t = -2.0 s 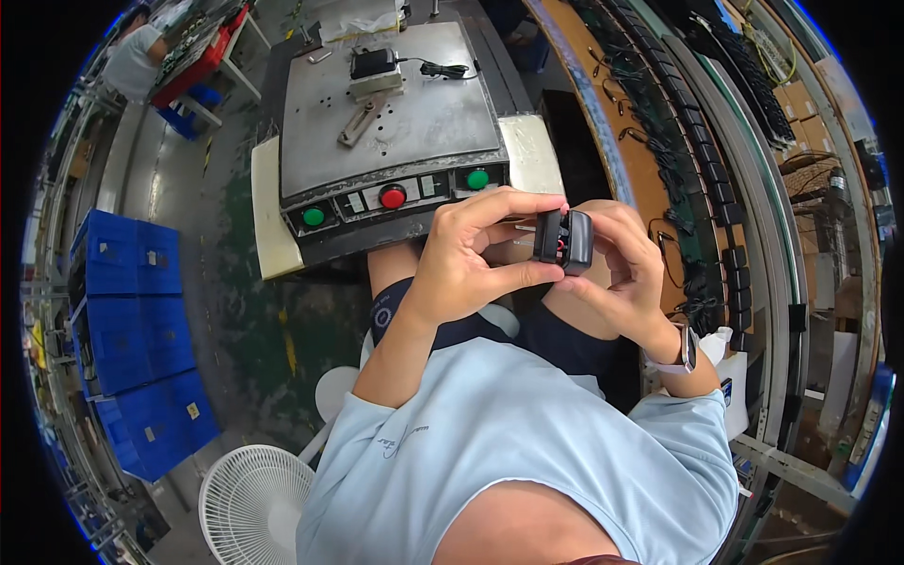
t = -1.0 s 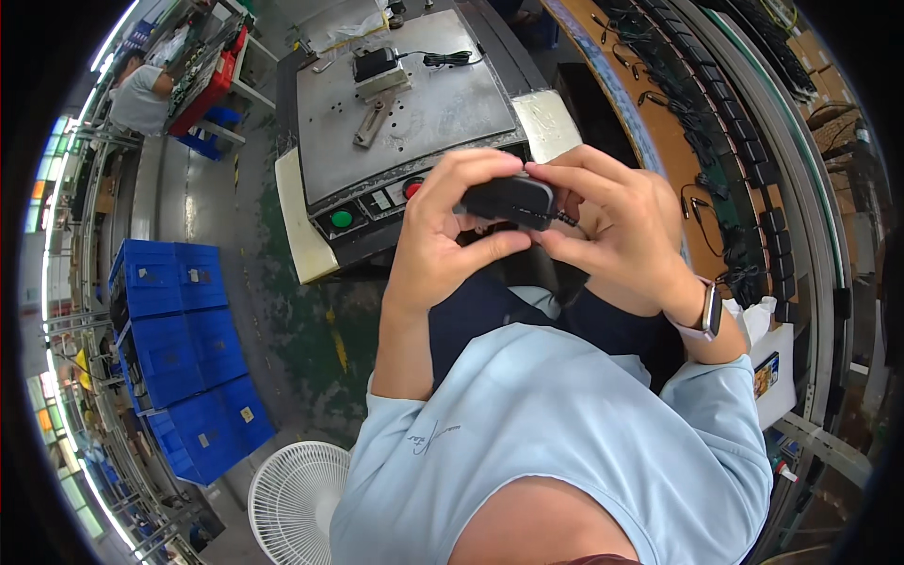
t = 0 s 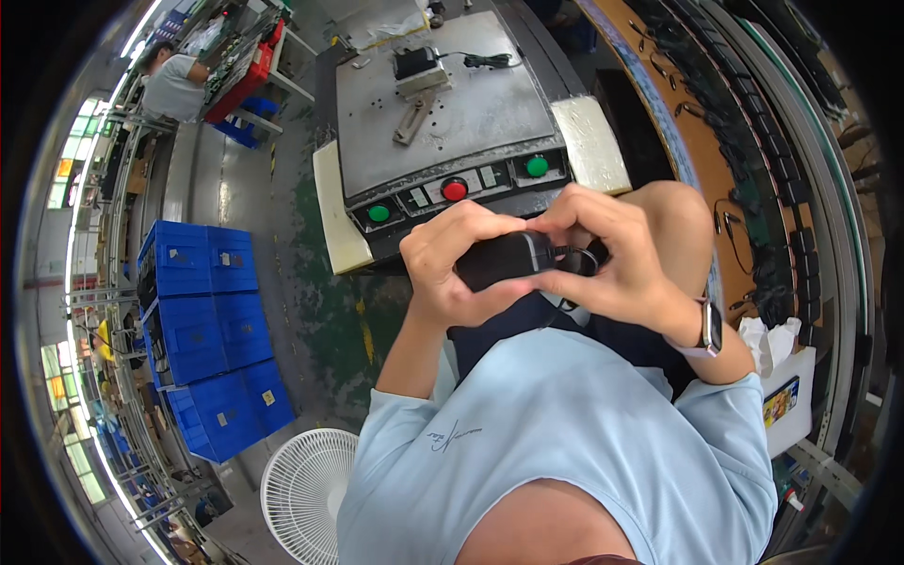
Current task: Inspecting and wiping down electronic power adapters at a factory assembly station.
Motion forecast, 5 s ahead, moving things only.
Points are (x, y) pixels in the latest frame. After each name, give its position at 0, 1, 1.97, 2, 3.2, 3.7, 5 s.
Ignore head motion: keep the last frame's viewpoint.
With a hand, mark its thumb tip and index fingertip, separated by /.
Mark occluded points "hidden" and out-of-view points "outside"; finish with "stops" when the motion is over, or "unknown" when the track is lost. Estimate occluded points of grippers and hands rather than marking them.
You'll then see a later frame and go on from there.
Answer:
black power adapter with cord: (504, 260) (461, 19) (412, 67) stops
black power adapter with cord: (415, 62) (367, 108) (571, 76) (639, 67) hidden hidden hidden
black power adapter with cord: hidden hidden (817, 191) (817, 191) (801, 178) (576, 213) (512, 259)
left hand: (537, 267)/(523, 236) (365, 124)/(357, 79) (432, 166)/(437, 113) (438, 174)/(444, 121) (586, 253)/(600, 218) (585, 262)/(569, 172) (539, 275)/(529, 235)
right hand: (547, 282)/(545, 245) (476, 32)/(476, 20) (569, 134)/(572, 107) (617, 104)/(625, 69) (756, 183)/(800, 115) (580, 277)/(582, 178) (566, 266)/(551, 225)

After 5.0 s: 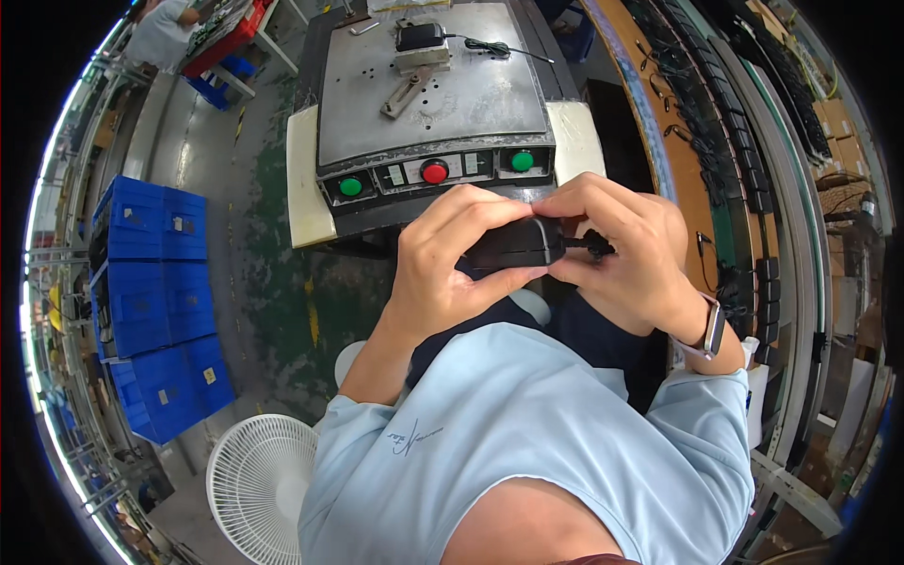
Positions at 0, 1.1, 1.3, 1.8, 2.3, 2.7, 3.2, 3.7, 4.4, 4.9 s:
black power adapter with cord: (420, 37) (418, 39) (387, 69) (349, 201) (587, 66) (815, 271) hidden hidden hidden hidden
black power adapter with cord: (511, 244) (590, 10) (489, 11) (418, 40) stops
black power adapter with cord: (768, 195) (768, 195) (768, 195) (768, 195) (768, 195) (768, 195) (793, 204) (709, 255) (522, 243) (531, 257)
left hand: (527, 266)/(527, 223) (408, 51)/(386, 22) (374, 79)/(369, 37) (374, 200)/(352, 185) (466, 167)/(466, 114) (482, 241)/(484, 213) (514, 244)/(519, 207) (631, 219)/(692, 166) (541, 255)/(545, 204) (543, 270)/(548, 223)
right hand: (557, 259)/(552, 216) (590, 16)/(582, 20) (494, 24)/(490, 4) (507, 141)/(457, 83) (576, 114)/(588, 76) (811, 268)/(817, 275) (767, 204)/(794, 195) (680, 278)/(667, 137) (598, 247)/(599, 233) (593, 266)/(595, 239)

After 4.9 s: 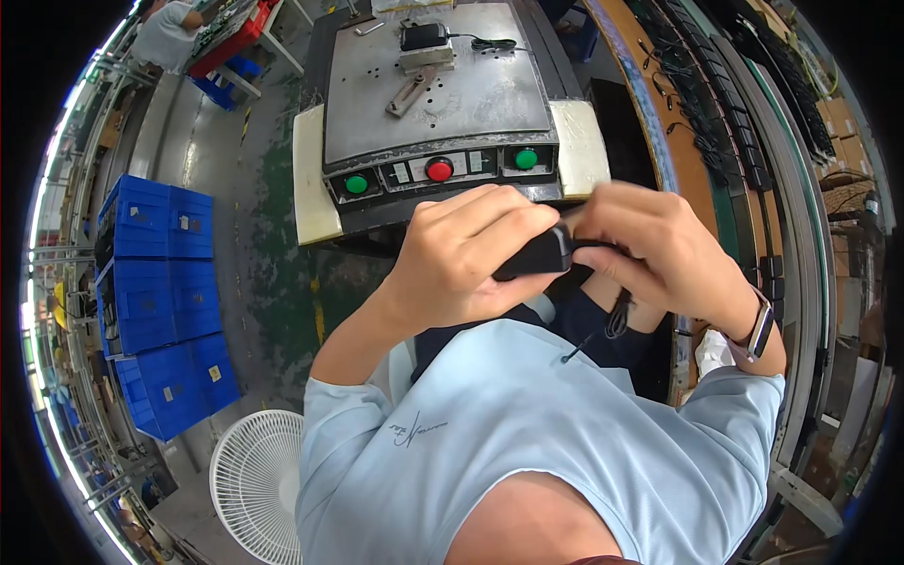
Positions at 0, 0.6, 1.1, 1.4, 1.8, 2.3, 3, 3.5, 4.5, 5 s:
black power adapter with cord: (424, 37) (424, 37) (424, 37) (404, 40) (366, 210) (406, 159) hidden hidden hidden hidden
black power adapter with cord: (531, 250) (499, 215) (596, 41) (526, 5) (419, 40) stops
black power adapter with cord: (757, 181) (757, 181) (757, 181) (757, 181) (757, 181) (757, 181) (757, 181) (778, 175) (500, 216) (496, 178)
left hand: (546, 266)/(550, 219) (486, 185)/(509, 183) (402, 51)/(390, 40) (393, 53)/(369, 19) (359, 200)/(351, 171) (436, 160)/(422, 133) (493, 285)/(502, 249) (506, 292)/(508, 261) (541, 242)/(503, 184) (504, 171)/(484, 154)
right hand: (594, 262)/(596, 235) (515, 267)/(500, 218) (613, 46)/(591, 34) (534, 17)/(533, 1) (447, 64)/(423, 30) (471, 214)/(443, 148) (786, 174)/(803, 186) (758, 173)/(783, 170) (513, 248)/(515, 179) (514, 214)/(516, 174)

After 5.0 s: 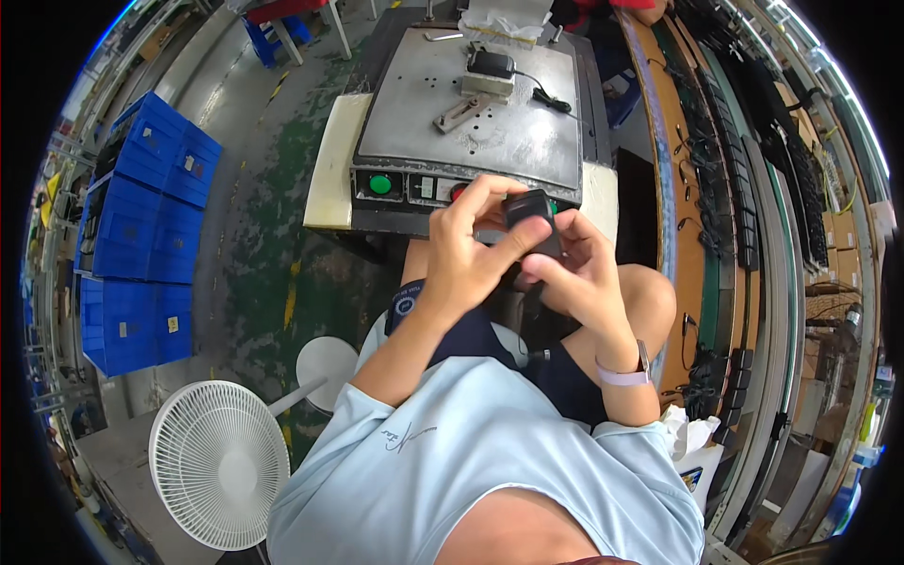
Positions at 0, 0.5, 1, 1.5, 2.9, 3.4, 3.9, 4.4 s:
black power adapter with cord: (492, 64) (488, 70) (396, 158) (425, 178) hidden hidden hidden hidden
black power adapter with cord: (531, 225) (645, 90) (495, 58) (497, 65) (497, 65) (497, 65) (497, 65) (471, 69)
black power adapter with cord: hidden hidden hidden hidden (694, 246) (557, 251) (549, 219) (608, 76)
left hand: (538, 220)/(521, 198) (479, 78)/(469, 45) (370, 160)/(390, 130) (451, 177)/(439, 148) (677, 280)/(718, 244) (583, 270)/(585, 219) (503, 102)/(497, 106) (449, 74)/(449, 35)
right hand: (532, 261)/(543, 224) (634, 104)/(646, 93) (493, 82)/(485, 51) (499, 240)/(505, 149) (705, 277)/(717, 215) (587, 272)/(599, 229) (564, 237)/(558, 207) (603, 78)/(600, 66)

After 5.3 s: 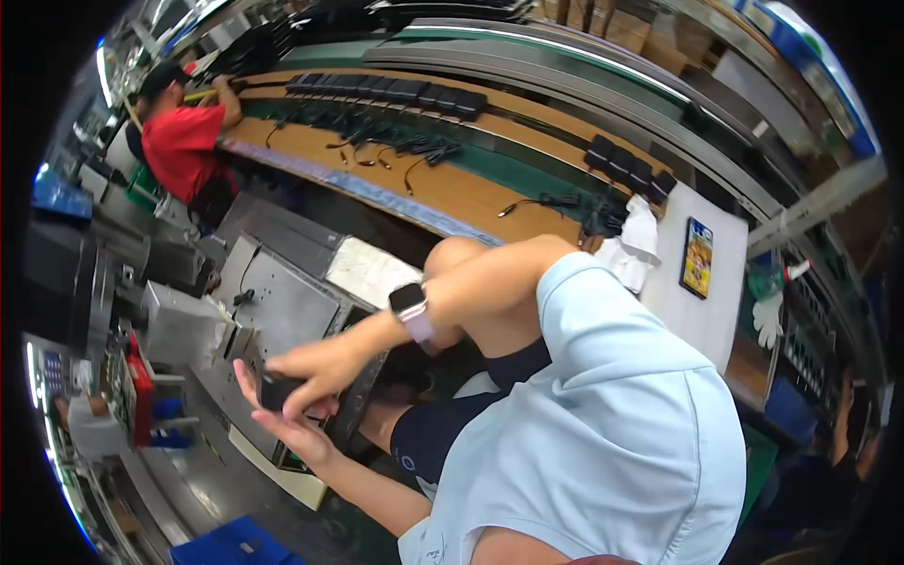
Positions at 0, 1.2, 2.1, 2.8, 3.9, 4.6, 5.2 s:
black power adapter with cord: (661, 185) (604, 151) (282, 469) (282, 481) (326, 464) (316, 472) (327, 495)
left hand: (263, 411)/(241, 380) (441, 377)/(438, 357) (413, 391)/(342, 335) (367, 413)/(311, 381) (289, 463)/(342, 426) (394, 433)/(346, 413) (421, 445)/(358, 428)
right hand: (295, 420)/(290, 397) (591, 174)/(598, 146) (385, 347)/(319, 308) (376, 399)/(310, 368) (325, 400)/(370, 436) (341, 411)/(366, 421) (389, 421)/(394, 418)

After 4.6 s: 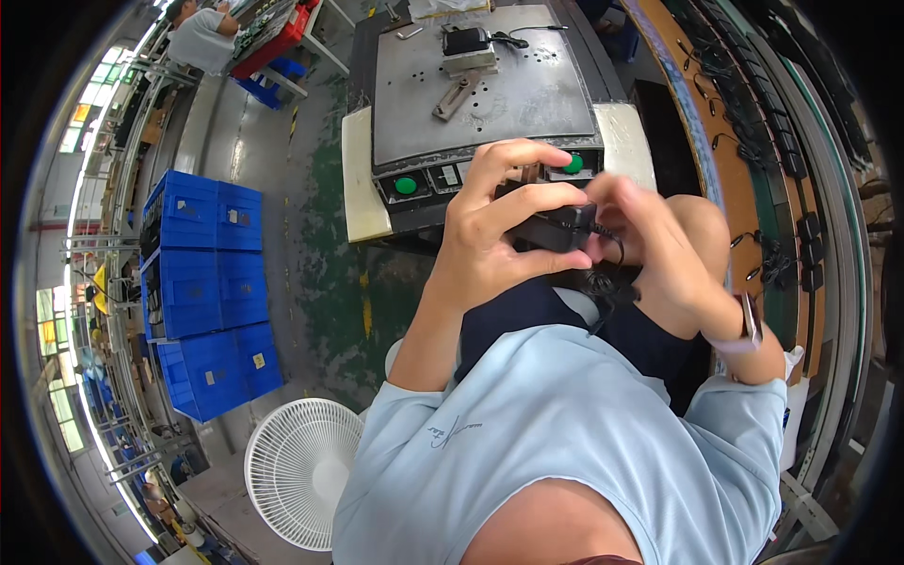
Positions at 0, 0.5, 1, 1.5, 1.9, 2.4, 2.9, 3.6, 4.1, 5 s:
black power adapter with cord: (551, 226) (555, 262) (545, 284) (545, 299) (552, 285) (547, 278) (555, 231) (553, 225) (558, 235) (553, 275)
left hand: (590, 274)/(582, 210) (604, 311)/(587, 236) (606, 328)/(586, 252) (598, 339)/(578, 274) (579, 334)/(568, 271) (512, 264)/(541, 290) (548, 228)/(544, 170) (574, 258)/(538, 176) (584, 275)/(546, 187) (564, 256)/(541, 221)
right hand: (577, 204)/(572, 236) (600, 262)/(611, 265) (593, 286)/(611, 296) (585, 306)/(603, 299) (567, 306)/(582, 273) (560, 297)/(569, 291) (562, 277)/(597, 241) (584, 267)/(580, 228) (581, 282)/(586, 234) (559, 295)/(569, 248)

